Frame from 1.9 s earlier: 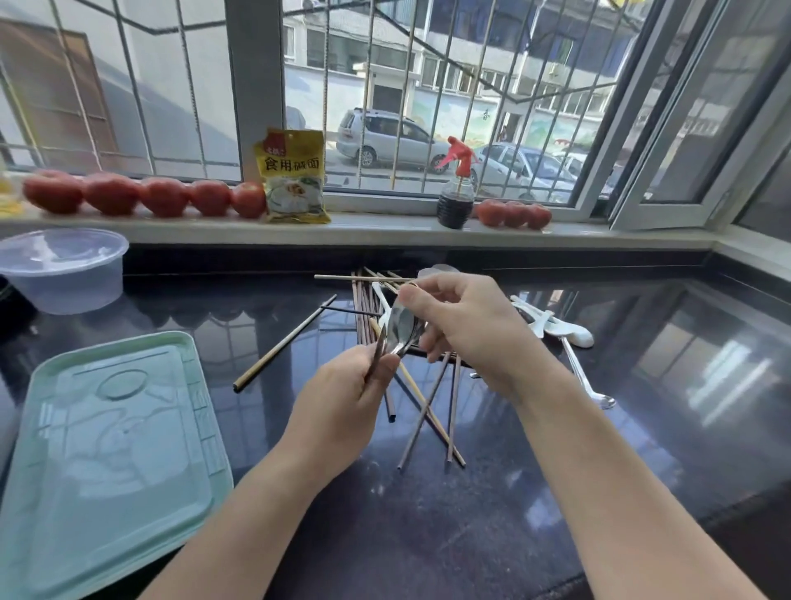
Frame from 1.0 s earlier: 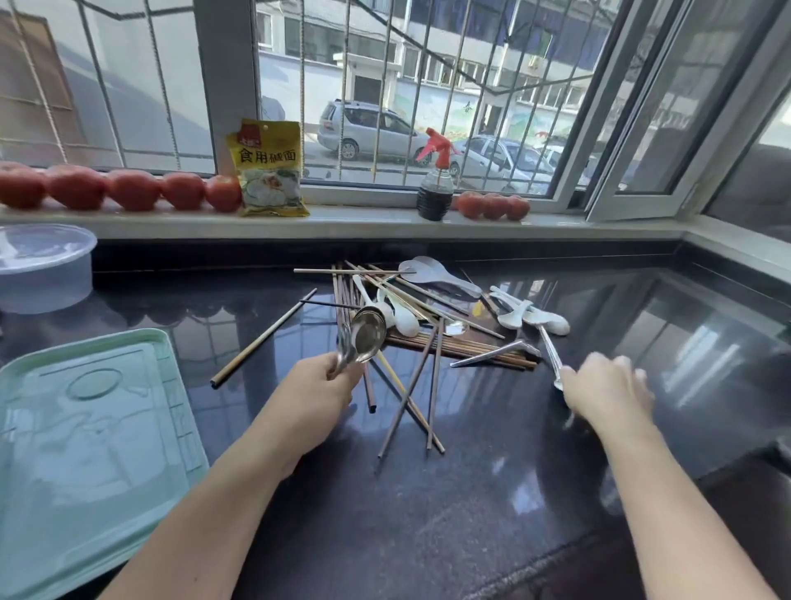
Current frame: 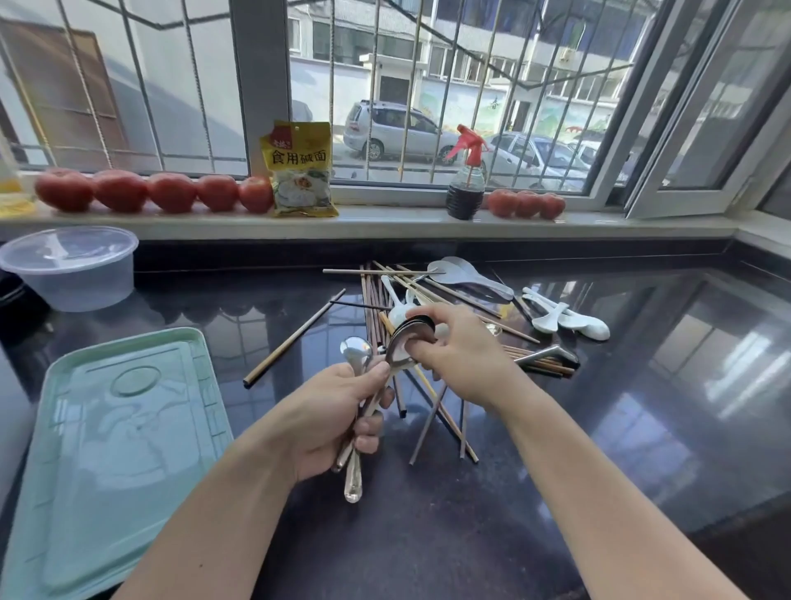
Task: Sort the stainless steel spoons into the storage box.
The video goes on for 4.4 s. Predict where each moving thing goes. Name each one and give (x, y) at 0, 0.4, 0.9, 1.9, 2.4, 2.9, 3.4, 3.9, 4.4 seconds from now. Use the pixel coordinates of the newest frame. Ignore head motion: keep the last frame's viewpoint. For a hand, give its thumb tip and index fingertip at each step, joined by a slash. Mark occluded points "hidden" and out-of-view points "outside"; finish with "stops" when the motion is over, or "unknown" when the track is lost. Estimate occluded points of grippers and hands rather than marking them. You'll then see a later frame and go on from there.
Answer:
bunch of stainless steel spoons: (378, 385) (343, 368) (330, 359) (372, 342) (380, 389) (413, 385) (409, 391) (399, 383) (326, 329)
stainless steel spoon: hidden hidden (494, 284) (420, 315) (391, 377) hidden hidden hidden hidden
left hand: (390, 366)/(387, 381) (350, 360)/(364, 370) (334, 352)/(354, 357) (360, 339)/(353, 379) (389, 367)/(404, 356) (401, 372)/(421, 362) (416, 378)/(429, 377) (416, 365)/(431, 373) (328, 332)/(346, 326)
right hand: (408, 343)/(400, 329) (419, 296)/(417, 306) (543, 304)/(535, 308) (444, 292)/(430, 284) (404, 314)/(395, 293) (418, 306)/(406, 314) (412, 306)/(399, 313) (416, 308)/(408, 310) (447, 272)/(431, 277)

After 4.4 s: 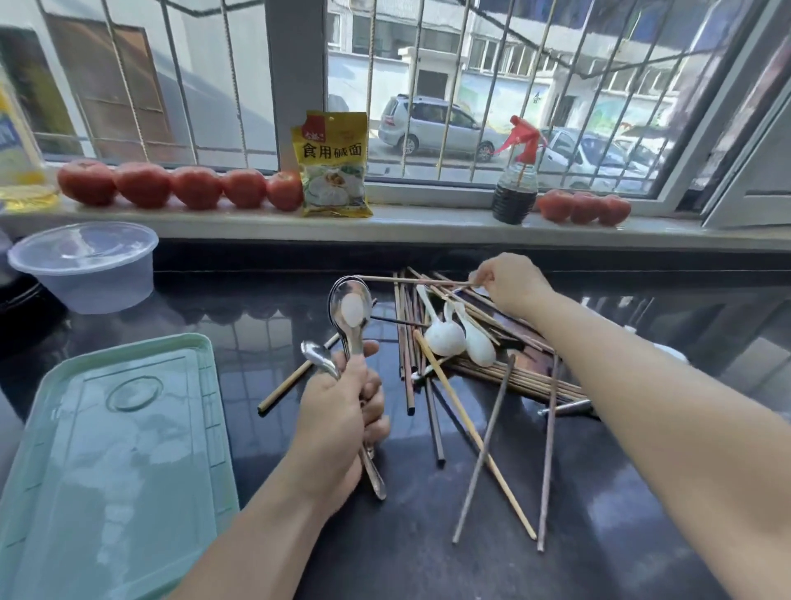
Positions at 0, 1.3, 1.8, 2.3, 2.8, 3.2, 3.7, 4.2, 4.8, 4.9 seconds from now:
bunch of stainless steel spoons: (353, 353) (354, 354) (380, 372) (402, 382) (375, 376) (372, 370) (408, 387) (393, 396) (415, 433) (408, 437)
stainless steel spoon: hidden (412, 307) (389, 367) (410, 370) hidden hidden hidden hidden hidden hidden
stainless steel spoon: (570, 407) (570, 407) (570, 407) (570, 407) (570, 407) (633, 435) (464, 396) (400, 402) hidden hidden
left hand: (356, 356)/(376, 350) (359, 359)/(376, 353) (398, 372)/(421, 392) (406, 378)/(437, 393) (382, 372)/(396, 388) (374, 366)/(401, 366) (411, 384)/(435, 390) (402, 374)/(435, 380) (372, 367)/(355, 367) (383, 386)/(389, 404)
right hand: (493, 286)/(474, 289) (422, 347)/(412, 371) (407, 367)/(411, 417) (412, 372)/(412, 421) (608, 349)/(612, 345) (640, 384)/(652, 385) (479, 326)/(478, 342) (412, 373)/(405, 348) (431, 350)/(438, 377) (425, 359)/(428, 382)

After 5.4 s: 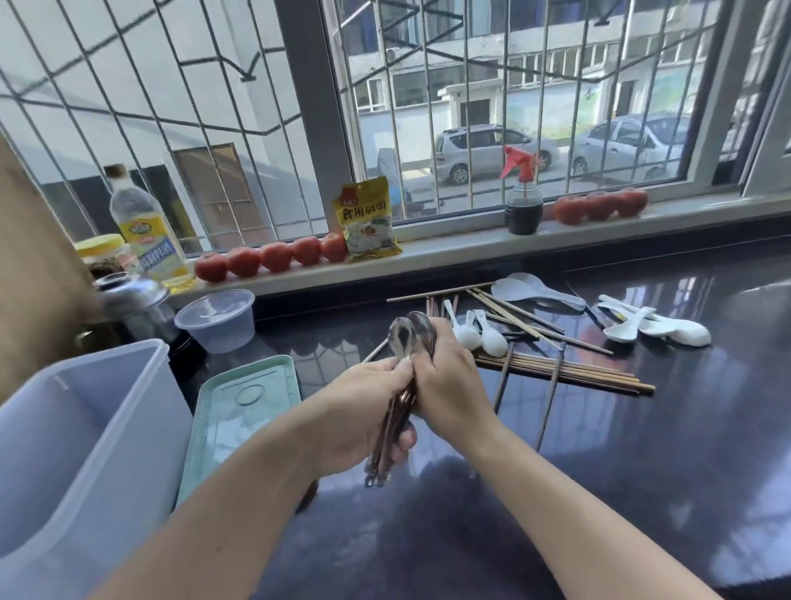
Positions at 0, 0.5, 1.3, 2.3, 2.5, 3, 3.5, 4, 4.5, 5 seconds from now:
bunch of stainless steel spoons: (398, 396) outside outside outside outside outside outside outside outside outside
stainless steel spoon: hidden hidden outside (40, 522) (43, 502) (22, 509) (86, 454) (96, 484) (96, 484) hidden
stainless steel spoon: hidden hidden hidden hidden hidden hidden hidden hidden outside (135, 466)
left hand: (412, 360)/(427, 386) outside/(20, 396) outside outside outside outside outside outside outside outside
right hand: (413, 330)/(407, 339) outside outside (57, 477)/(91, 477) (69, 437)/(87, 449) (87, 461)/(79, 472) (129, 387)/(126, 386) (104, 369)/(106, 376) outside (99, 396)/(98, 422)

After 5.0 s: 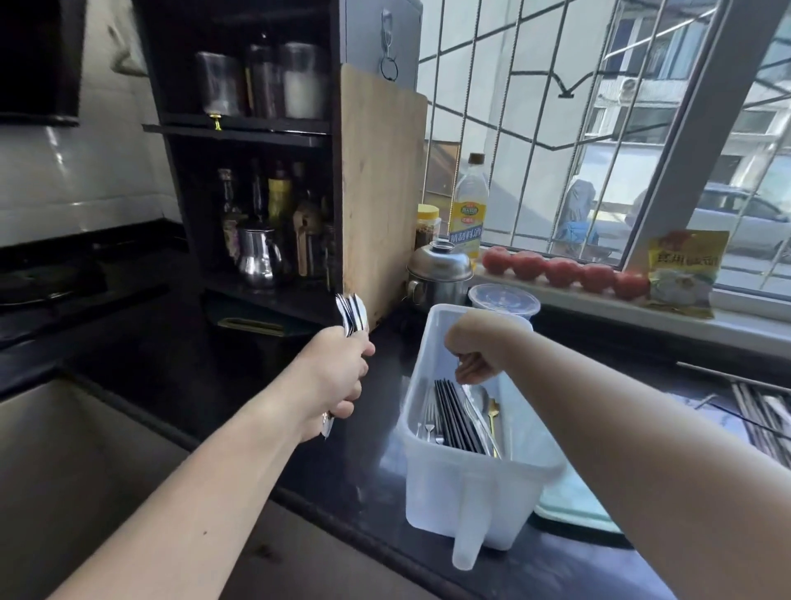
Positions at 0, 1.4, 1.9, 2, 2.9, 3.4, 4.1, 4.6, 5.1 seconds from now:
bunch of stainless steel spoons: (347, 346) (403, 343) (348, 339) (357, 338) (401, 342) (382, 343) (360, 348) stops
stainless steel spoon: hidden hidden hidden hidden (428, 315) (437, 320) (497, 417) (494, 431) (479, 416)
left hand: (360, 335)/(370, 351) (438, 312)/(448, 323) (364, 315)/(378, 332) (373, 328)/(387, 339) (429, 302)/(455, 309) (403, 309)/(419, 310) (371, 343)/(384, 339) (377, 347)/(389, 346) (373, 348)/(384, 348)
right hand: (463, 345)/(462, 366) (423, 293)/(422, 308) (475, 327)/(479, 339) (468, 351)/(479, 368) (458, 272)/(458, 279) (448, 256)/(451, 262) (492, 378)/(492, 374) (484, 396)/(494, 387) (487, 366)/(491, 368)

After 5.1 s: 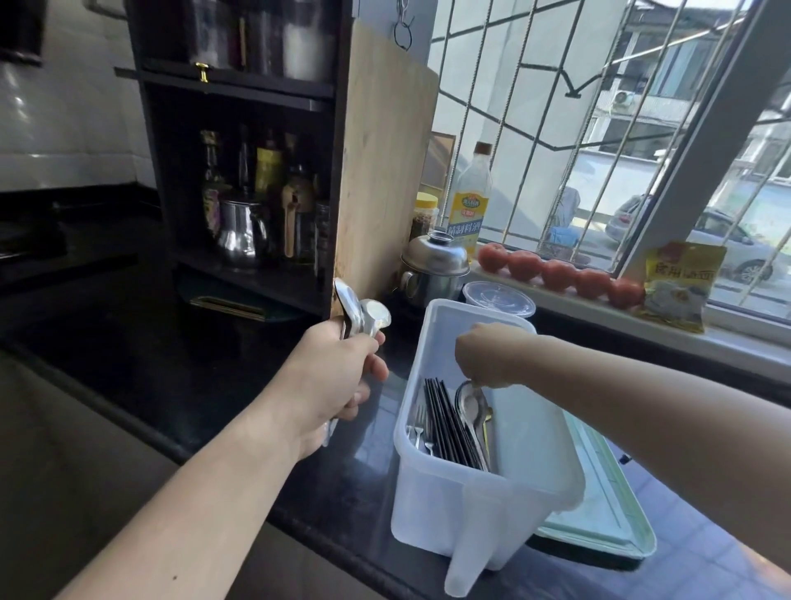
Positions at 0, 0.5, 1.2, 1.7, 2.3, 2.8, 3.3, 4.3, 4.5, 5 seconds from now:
bunch of stainless steel spoons: (352, 340) (370, 342) (336, 338) (377, 339) (335, 342) (368, 339) (392, 350) (359, 350) (391, 349) (356, 350)
stainless steel spoon: hidden hidden hidden hidden hidden hidden hidden hidden (439, 336) (491, 280)
left hand: (368, 342)/(380, 343) (413, 316)/(419, 317) (358, 321)/(373, 323) (409, 320)/(423, 325) (360, 298)/(374, 338) (393, 312)/(408, 335) (433, 301)/(454, 332) (383, 341)/(400, 341) (422, 324)/(442, 329) (391, 309)/(414, 312)
right hand: (484, 368)/(488, 371) (412, 283)/(406, 298) (469, 351)/(484, 365) (441, 274)/(425, 283) (471, 352)/(481, 356) (440, 306)/(431, 307) (447, 282)/(436, 282) (469, 348)/(473, 351) (453, 264)/(436, 279) (508, 226)/(486, 229)

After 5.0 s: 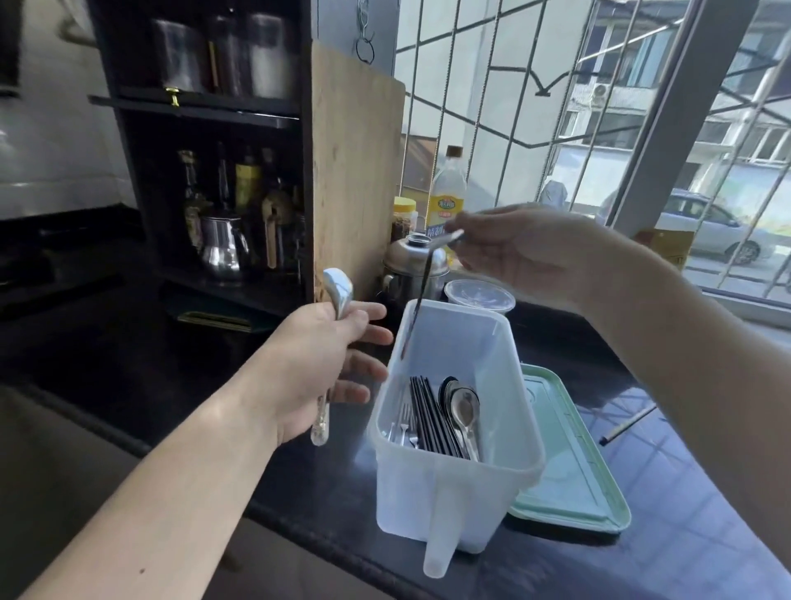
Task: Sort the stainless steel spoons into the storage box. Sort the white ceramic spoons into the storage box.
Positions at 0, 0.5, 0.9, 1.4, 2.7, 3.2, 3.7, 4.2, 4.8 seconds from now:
bunch of stainless steel spoons: (330, 353) (334, 332) (401, 338) (468, 424) hidden hidden hidden hidden hidden
stainless steel spoon: (424, 278) (464, 417) (475, 424) hidden hidden hidden hidden hidden hidden
white ceramic spoon: hidden hidden hidden hidden outside outside outside outside (778, 401)
left hand: (361, 312)/(384, 313) (347, 317)/(356, 343) (413, 314)/(423, 328) (479, 394)/(458, 438) (772, 429)/(774, 425) (724, 457)/(727, 438) (732, 448)/(731, 439) (736, 446)/(735, 439) (741, 421)/(749, 423)
right hand: (462, 226)/(445, 230) (459, 373)/(459, 370) (511, 267)/(504, 282) (630, 322)/(623, 337) outside outside (767, 461)/(752, 421) outside outside

